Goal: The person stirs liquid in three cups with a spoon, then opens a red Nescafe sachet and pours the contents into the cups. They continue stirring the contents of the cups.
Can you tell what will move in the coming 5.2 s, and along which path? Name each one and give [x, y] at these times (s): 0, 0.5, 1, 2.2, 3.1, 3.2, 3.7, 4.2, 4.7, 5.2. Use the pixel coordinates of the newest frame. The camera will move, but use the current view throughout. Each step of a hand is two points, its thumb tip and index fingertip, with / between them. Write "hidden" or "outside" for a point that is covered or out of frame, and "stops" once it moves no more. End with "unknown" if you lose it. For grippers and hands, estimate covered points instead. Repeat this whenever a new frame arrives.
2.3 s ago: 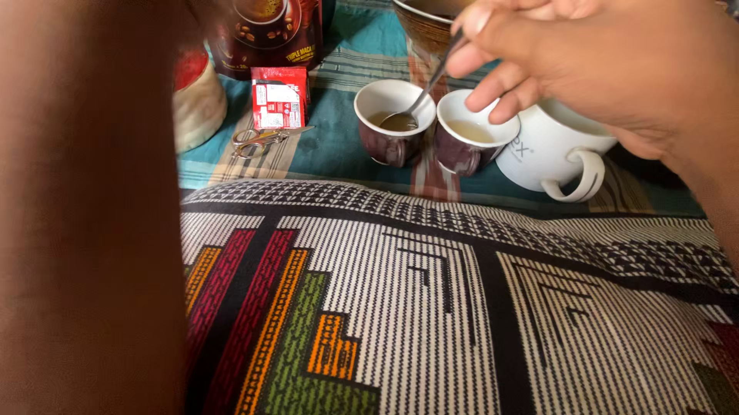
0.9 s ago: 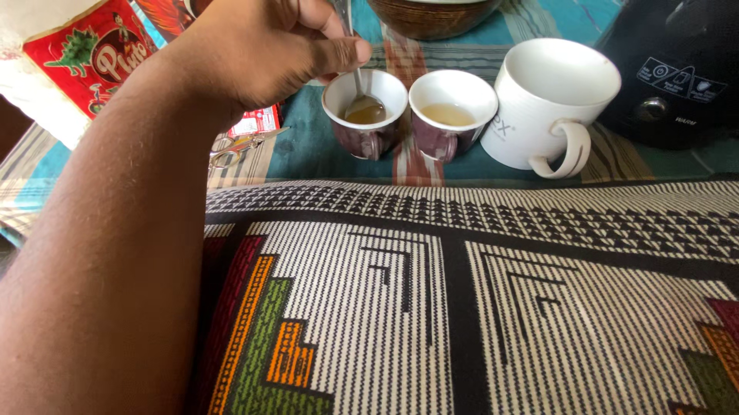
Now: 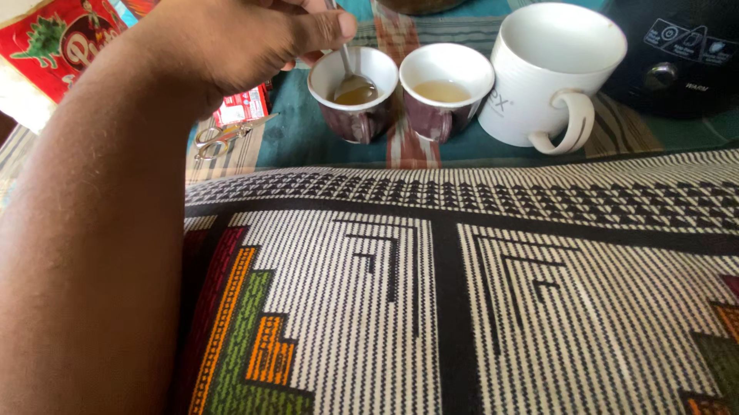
small metal spoon: [345, 58] [349, 61] [347, 55] [394, 31] [396, 58] [401, 67] [401, 58] [399, 59] [390, 63] [396, 58]
left hand: [346, 32]/[338, 43] [342, 29]/[346, 35] [346, 21]/[345, 31] [328, 126]/[343, 42] [361, 136]/[311, 44] [364, 138]/[306, 47] [356, 133]/[305, 42] [359, 124]/[346, 75] [362, 133]/[354, 68] [366, 135]/[349, 79]

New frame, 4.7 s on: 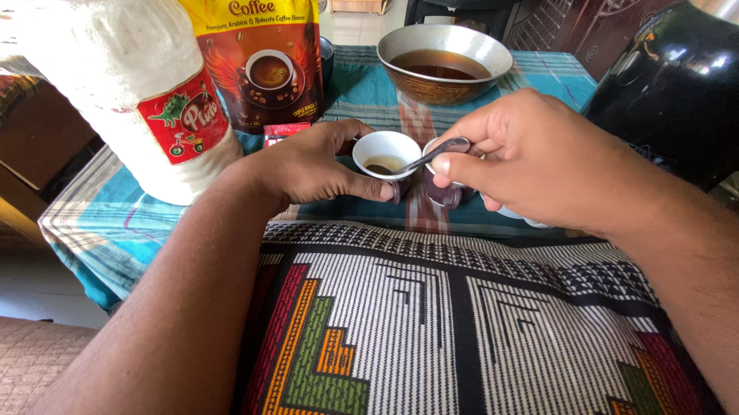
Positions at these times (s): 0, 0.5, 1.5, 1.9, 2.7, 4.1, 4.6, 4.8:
small metal spoon: [417, 163] [419, 157] [419, 158] [417, 154] [416, 154] [422, 153] [422, 139] [422, 146]
right hand: [433, 169]/[421, 169] [446, 141]/[451, 162] [450, 140]/[456, 163] [452, 142]/[460, 159] [449, 137]/[452, 160] [453, 131]/[458, 156] [458, 125]/[463, 136] [458, 128]/[466, 145]

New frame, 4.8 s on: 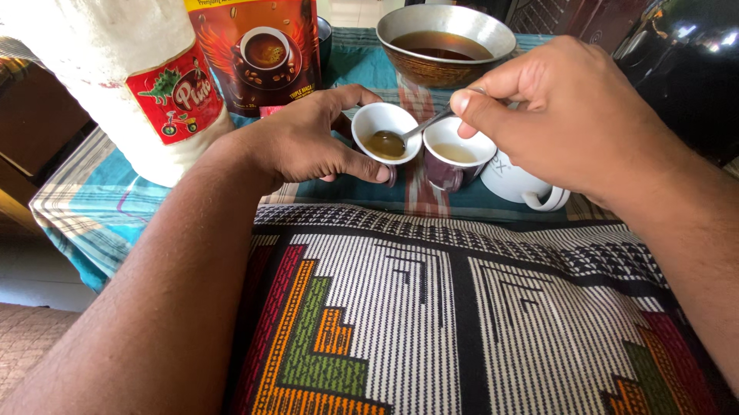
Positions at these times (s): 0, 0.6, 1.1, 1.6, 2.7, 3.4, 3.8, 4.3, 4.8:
right hand: [463, 105]/[470, 124] [456, 106]/[458, 130] [459, 106]/[464, 127] [447, 101]/[444, 132] [451, 104]/[448, 128] [460, 99]/[467, 121] [451, 103]/[452, 128] stops

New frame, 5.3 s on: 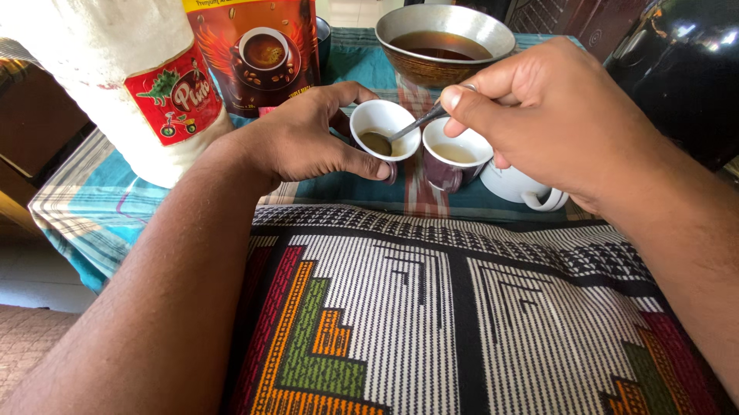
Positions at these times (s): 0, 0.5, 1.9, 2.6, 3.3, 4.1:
right hand: [447, 101]/[445, 125] [457, 94]/[460, 116] [452, 101]/[448, 122] [462, 101]/[472, 106] [458, 113]/[472, 121] [456, 122]/[468, 132]

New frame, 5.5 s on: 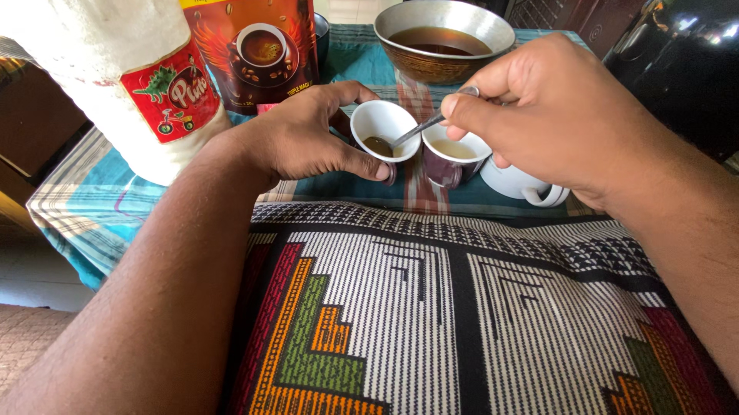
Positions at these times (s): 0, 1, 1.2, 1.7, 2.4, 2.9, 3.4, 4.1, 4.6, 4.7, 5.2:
right hand: [446, 110]/[447, 127] [446, 106]/[443, 120] [448, 107]/[447, 122] [453, 103]/[453, 110] [457, 100]/[459, 112] [458, 101]/[460, 113] [450, 92]/[448, 113] [456, 99]/[459, 111] [444, 112]/[441, 122] [447, 110]/[445, 125] [459, 100]/[463, 101]

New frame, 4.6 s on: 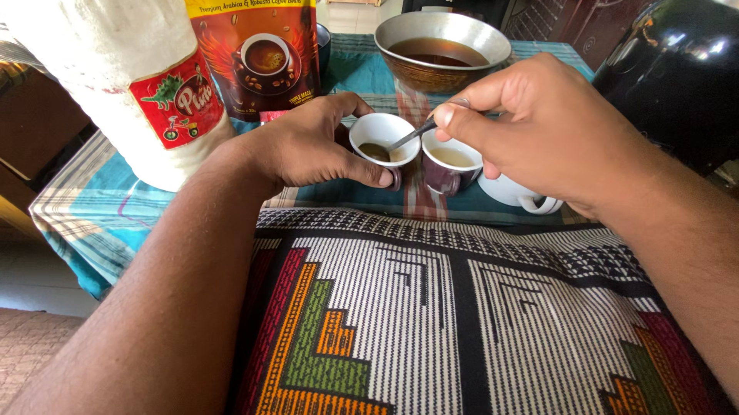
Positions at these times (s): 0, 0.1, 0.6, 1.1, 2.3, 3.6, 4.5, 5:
right hand: [441, 119]/[438, 128] [444, 118]/[441, 132] [455, 107]/[460, 108] [451, 116]/[459, 135] [455, 117]/[465, 134] [455, 115]/[475, 151] stops

